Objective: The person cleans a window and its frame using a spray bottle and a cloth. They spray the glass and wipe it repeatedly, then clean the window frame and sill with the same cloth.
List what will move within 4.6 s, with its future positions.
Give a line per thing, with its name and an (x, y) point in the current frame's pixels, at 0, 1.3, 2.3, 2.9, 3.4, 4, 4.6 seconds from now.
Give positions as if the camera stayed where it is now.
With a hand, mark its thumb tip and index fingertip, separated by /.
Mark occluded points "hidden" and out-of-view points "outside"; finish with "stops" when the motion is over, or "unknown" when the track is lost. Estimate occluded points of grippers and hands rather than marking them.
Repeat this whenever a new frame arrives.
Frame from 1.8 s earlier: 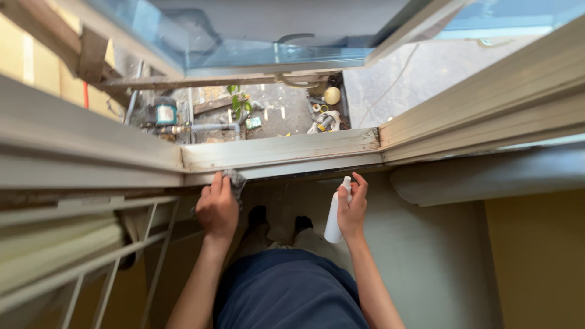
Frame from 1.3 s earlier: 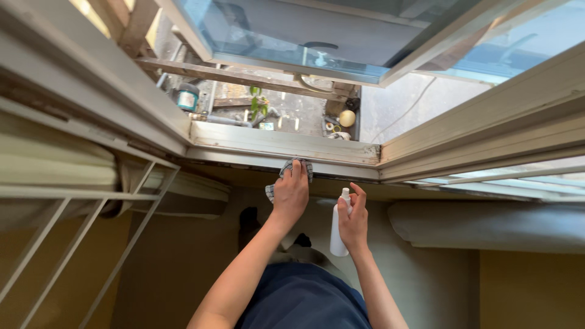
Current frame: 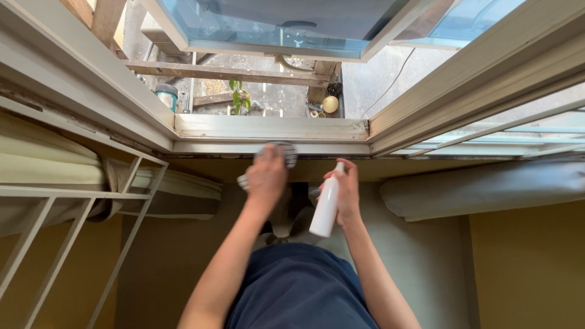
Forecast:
white spray bottle: (326, 203) (320, 202) (329, 218) (360, 223) (350, 219) (332, 211) (352, 223)
checked cleaning cloth: (276, 160) (177, 156) (223, 161) (318, 160) (312, 157) (215, 155) (334, 156)
left hand: (277, 165)/(277, 148) (186, 167)/(173, 148) (233, 173)/(219, 147) (327, 170)/(320, 145) (315, 170)/(316, 142) (228, 163)/(212, 142) (337, 171)/(341, 144)
right hand: (337, 171)/(338, 162) (311, 181)/(325, 158) (321, 196)/(336, 176) (355, 201)/(375, 183) (345, 196)/(363, 177) (325, 191)/(341, 170) (348, 200)/(367, 182)

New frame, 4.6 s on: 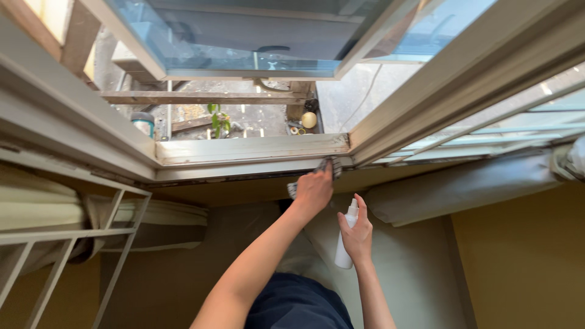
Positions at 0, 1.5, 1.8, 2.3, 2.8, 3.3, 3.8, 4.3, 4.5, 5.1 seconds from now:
white spray bottle: (346, 236) (332, 231) (325, 227) (350, 236) (328, 224) (331, 225) (342, 232) (314, 226) (318, 228) (346, 246)
checked cleaning cloth: (322, 172) (251, 181) (170, 187) (315, 171) (245, 179) (221, 182) (326, 172) (163, 182) (203, 181) (287, 219)
left hand: (326, 187)/(327, 160) (257, 194)/(251, 168) (181, 196)/(170, 185) (326, 183)/(320, 159) (253, 196)/(243, 166) (237, 189)/(218, 171) (329, 184)/(327, 158) (174, 193)/(171, 190) (216, 189)/(198, 168) (286, 222)/(292, 209)
right hand: (340, 214)/(356, 194) (322, 210)/(336, 188) (314, 207)/(326, 183) (343, 216)/(360, 195) (318, 205)/(331, 182) (321, 205)/(335, 183) (334, 211)/(349, 191) (302, 208)/(313, 184) (307, 210)/(318, 186) (339, 223)/(354, 205)

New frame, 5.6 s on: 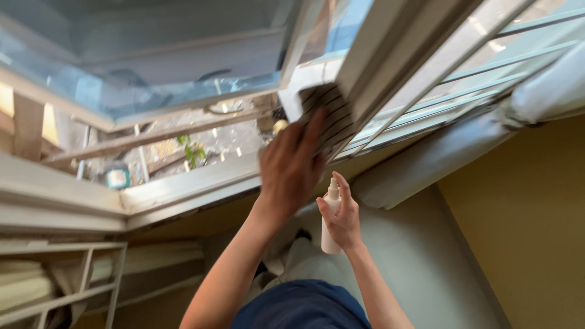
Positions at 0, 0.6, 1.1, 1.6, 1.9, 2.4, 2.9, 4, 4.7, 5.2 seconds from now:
white spray bottle: (331, 219) (412, 190) (408, 179) (389, 171) (381, 172) (377, 180) (373, 181) (374, 188) (380, 200) (423, 108)
checked cleaning cloth: (324, 117) (368, 101) outside (376, 79) outside (374, 77) outside (328, 136) outside (341, 121)
left hand: (322, 151)/(321, 109) (376, 115)/(376, 88) outside (384, 87)/(386, 64) outside (378, 86)/(382, 62) outside (334, 150)/(333, 128) outside (344, 135)/(347, 114)
right hand: (320, 201)/(333, 174) (400, 172)/(413, 145) (398, 160)/(411, 134) (380, 151)/(396, 127) (371, 151)/(387, 129) (370, 160)/(387, 137) (365, 160)/(381, 138) (365, 168)/(382, 147) (371, 180)/(387, 159) (405, 96)/(440, 68)

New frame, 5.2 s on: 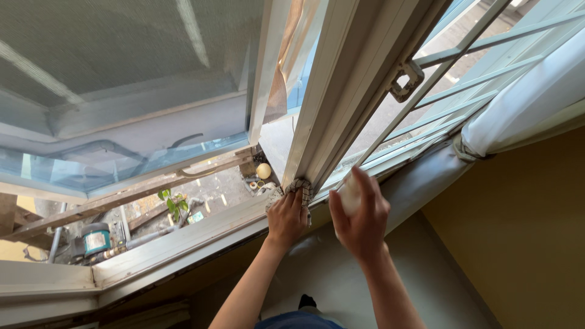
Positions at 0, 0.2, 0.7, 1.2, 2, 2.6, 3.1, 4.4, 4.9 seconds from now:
white spray bottle: (348, 199) (339, 168) (341, 223) (341, 250) (340, 254) (340, 255) (340, 262) (295, 269) (260, 274)
checked cleaning cloth: (297, 193) (301, 189) (345, 85) (296, 188) (330, 112) (305, 177) (310, 169) (140, 296) (217, 261)
left hand: (303, 205)/(301, 186) (307, 204)/(304, 181) (347, 120)/(349, 70) (306, 200)/(302, 182) (332, 141)/(334, 109) (313, 189)/(309, 167) (316, 184)/(312, 161) (161, 295)/(136, 286) (226, 268)/(215, 251)
right hand: (333, 187)/(353, 166) (322, 155)/(344, 131) (330, 207)/(356, 184) (332, 231)/(350, 208) (328, 235)/(343, 211) (329, 236)/(344, 212) (328, 245)/(341, 218) (280, 261)/(280, 228) (242, 270)/(235, 240)

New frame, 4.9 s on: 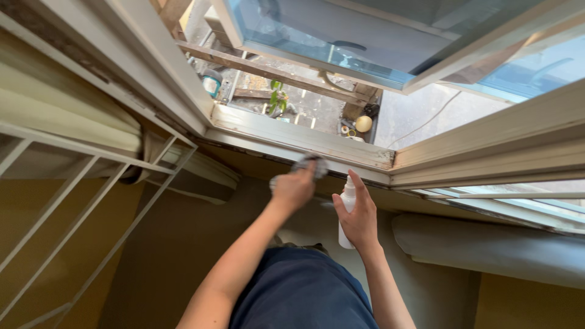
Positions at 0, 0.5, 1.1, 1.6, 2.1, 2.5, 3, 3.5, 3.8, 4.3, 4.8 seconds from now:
white spray bottle: (347, 213) (346, 219) (345, 217) (361, 223) (366, 225) (367, 229) (372, 231) (371, 232) (380, 234) (368, 226) (371, 229)
checked cleaning cloth: (305, 169) (254, 151) (258, 155) (292, 166) (302, 168) (234, 147) (363, 185) (225, 142) (335, 178) (296, 166) (281, 163)
left hand: (307, 180)/(310, 160) (263, 163)/(256, 141) (260, 163)/(263, 145) (296, 179)/(295, 156) (301, 181)/(306, 161) (242, 157)/(238, 134) (360, 205)/(369, 179) (237, 157)/(232, 134) (337, 194)/(344, 169) (293, 180)/(298, 157) (286, 179)/(285, 151)
right hand: (335, 196)/(350, 170) (333, 203)/(348, 176) (333, 199)/(349, 172) (351, 205)/(368, 180) (357, 204)/(377, 183) (360, 208)/(381, 188) (365, 210)/(388, 190) (365, 210)/(387, 191) (375, 212)/(399, 193) (361, 205)/(382, 184) (364, 208)/(385, 187)

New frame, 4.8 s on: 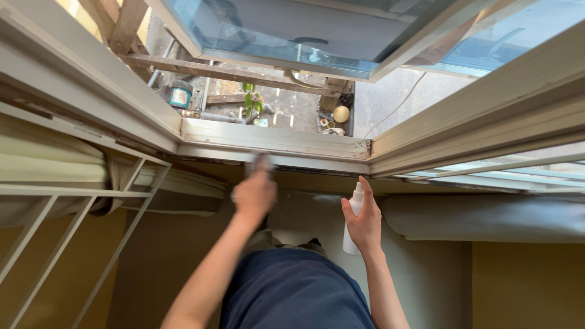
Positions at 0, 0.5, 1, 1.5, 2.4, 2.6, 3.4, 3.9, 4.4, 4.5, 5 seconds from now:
white spray bottle: (354, 219) (356, 220) (340, 209) (353, 225) (368, 237) (361, 229) (361, 228) (350, 224) (350, 227) (356, 230) (337, 218)
checked cleaning cloth: (259, 168) (320, 185) (232, 145) (335, 144) (326, 141) (328, 143) (299, 138) (284, 142) (257, 138) (289, 139) (274, 138)
left hand: (267, 183)/(262, 156) (316, 201)/(320, 184) (250, 135)/(245, 136) (348, 148)/(348, 142) (334, 145)/(337, 139) (334, 143)/(339, 137) (303, 139)/(311, 133) (288, 143)/(295, 137) (261, 136)/(267, 131) (295, 139)/(297, 136) (281, 138)/(287, 130)
right hand: (344, 200)/(361, 177) (345, 200)/(363, 177) (329, 191)/(345, 166) (344, 205)/(362, 183) (360, 217)/(381, 195) (351, 211)/(370, 188) (351, 209)/(370, 187) (338, 207)/(355, 181) (338, 209)/(354, 184) (345, 212)/(362, 188) (323, 203)/(336, 176)

